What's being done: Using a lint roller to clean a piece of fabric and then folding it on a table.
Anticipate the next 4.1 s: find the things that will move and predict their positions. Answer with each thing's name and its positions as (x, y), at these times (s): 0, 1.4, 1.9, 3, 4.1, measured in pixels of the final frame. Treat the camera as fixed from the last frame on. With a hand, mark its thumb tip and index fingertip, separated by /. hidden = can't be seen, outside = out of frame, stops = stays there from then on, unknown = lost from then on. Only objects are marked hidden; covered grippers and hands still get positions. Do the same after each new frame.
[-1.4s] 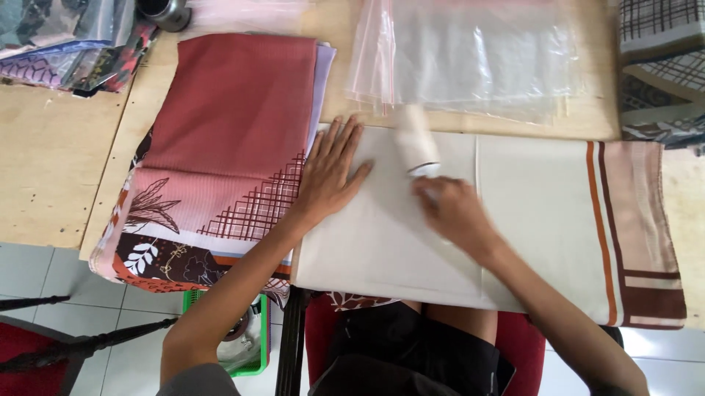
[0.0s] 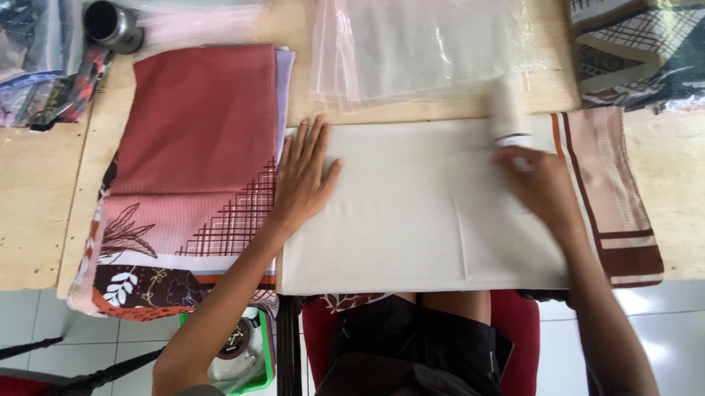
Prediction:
white lint roller: (510, 121) (497, 162) (570, 164) (619, 131) (538, 159)
left hand: (338, 163)/(328, 126) (340, 165)/(329, 126) (340, 165)/(329, 127) (421, 177)/(430, 134) (423, 172)/(431, 127)
right hand: (504, 161)/(498, 156) (509, 201)/(502, 201) (559, 208)/(546, 202) (609, 173)/(597, 169) (542, 199)/(559, 187)

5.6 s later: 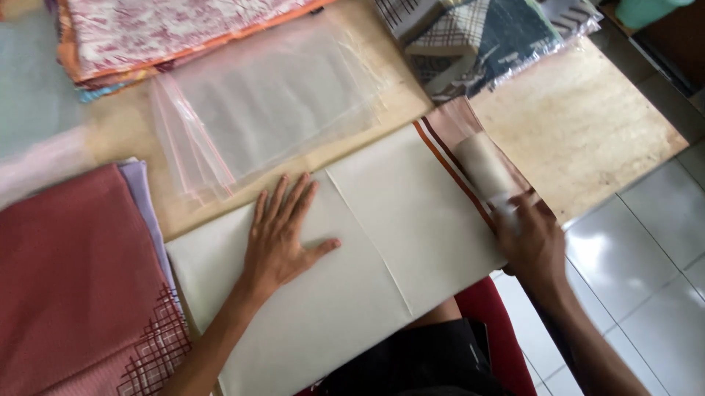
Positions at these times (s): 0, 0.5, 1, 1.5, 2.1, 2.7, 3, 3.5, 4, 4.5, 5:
white lint roller: (489, 178) (466, 227) (444, 258) (423, 284) (495, 239) (422, 236) (488, 182) (379, 183) (431, 141) (457, 123) (408, 154)
right hand: (494, 219)/(508, 204) (494, 270)/(484, 253) (473, 300)/(468, 283) (460, 322)/(462, 298) (510, 285)/(512, 279) (449, 278)/(453, 258) (493, 225)/(507, 211) (406, 215)/(411, 197) (440, 194)/(446, 185) (462, 158)/(475, 156) (426, 187)/(435, 172)

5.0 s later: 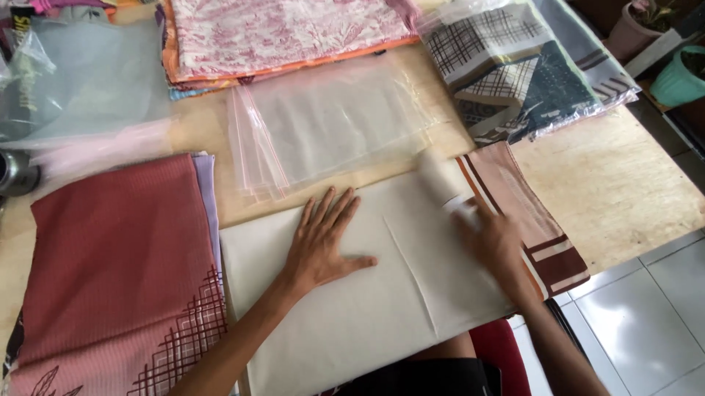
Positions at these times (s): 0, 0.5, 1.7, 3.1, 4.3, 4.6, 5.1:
white lint roller: (446, 186) (402, 216) (500, 162) (496, 187) (517, 206) (522, 210) (540, 216)
right hand: (460, 219)/(469, 206) (427, 246)/(435, 236) (506, 193)/(517, 194) (501, 224)/(511, 215) (519, 243)/(531, 238) (525, 254)/(534, 244) (547, 253)/(554, 243)

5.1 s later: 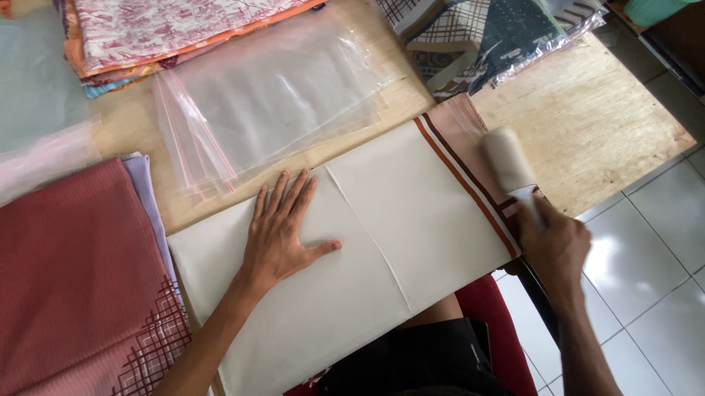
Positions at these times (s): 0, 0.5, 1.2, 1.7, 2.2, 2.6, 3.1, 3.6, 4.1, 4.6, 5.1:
white lint roller: (511, 168) (426, 242) (438, 249) (531, 205) (529, 205) (447, 266) (524, 222) (465, 236) (559, 182) (289, 330) (284, 354)
left hand: (342, 244)/(313, 178) (343, 244)/(313, 178) (343, 246)/(314, 180) (354, 256)/(319, 190) (387, 315)/(363, 254) (330, 306)/(302, 260) (341, 328)/(307, 279) (328, 329)/(294, 281) (318, 321)/(287, 276) (236, 217)/(243, 201) (210, 212)/(223, 193)
right hand: (520, 206)/(527, 194) (461, 279)/(459, 264) (470, 293)/(473, 276) (537, 238)/(542, 240) (529, 240)/(538, 246) (466, 313)/(468, 289) (541, 265)/(547, 254) (500, 275)/(502, 264) (558, 232)/(564, 227) (327, 303)/(316, 295) (322, 328)/(303, 320)

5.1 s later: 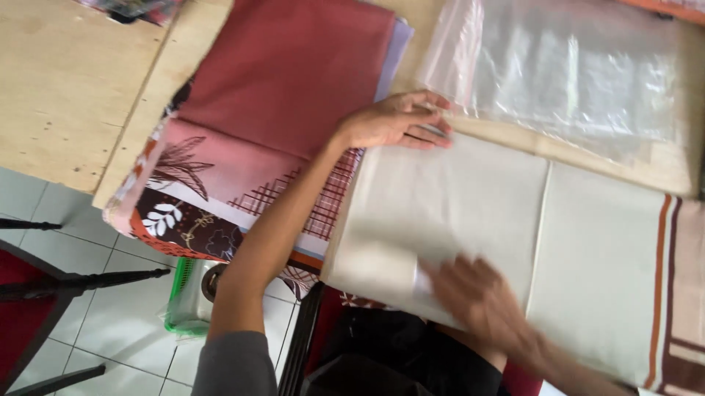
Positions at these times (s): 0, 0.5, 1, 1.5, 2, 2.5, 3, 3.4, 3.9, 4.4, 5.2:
white lint roller: (388, 271) (365, 308) (427, 278) (619, 348) (593, 330) (468, 245) (434, 126) (455, 130) (394, 262) (391, 243) (397, 268)
left hand: (438, 119)/(452, 111) (439, 121)/(454, 111) (395, 225)/(408, 195) (426, 254)/(430, 207) (430, 256)/(430, 205) (412, 307)/(420, 262) (410, 306)/(415, 261) (394, 126)/(403, 112) (402, 138)/(418, 118) (401, 118)/(417, 107) (414, 117)/(418, 113)
right hand: (434, 281)/(425, 262) (416, 314)/(401, 288) (419, 332)/(405, 333) (586, 382)/(557, 388) (566, 362)/(533, 375) (499, 287)/(505, 266) (467, 153)/(469, 135) (486, 160)/(489, 147) (437, 270)/(432, 258) (431, 257)/(432, 254) (433, 310)/(436, 285)

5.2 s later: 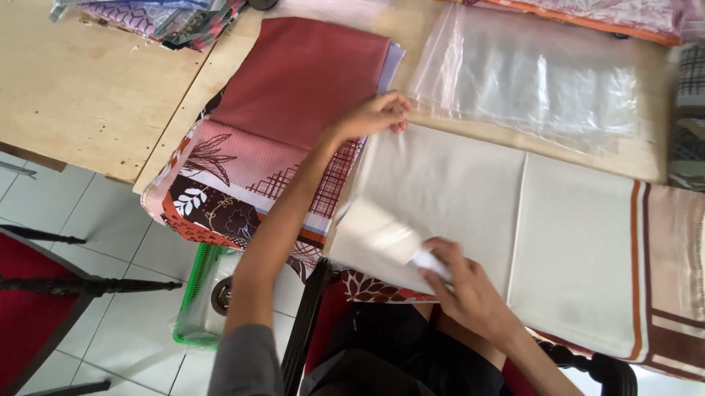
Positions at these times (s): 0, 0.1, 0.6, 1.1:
white lint roller: (391, 238) (425, 210) (454, 191) (658, 265)
left hand: (406, 118)/(410, 116) (411, 129)/(415, 126) (423, 181)/(423, 142) (426, 180)/(428, 143)
right hand: (424, 274)/(425, 252) (449, 262)/(448, 251) (457, 242)/(444, 234) (636, 287)/(625, 277)

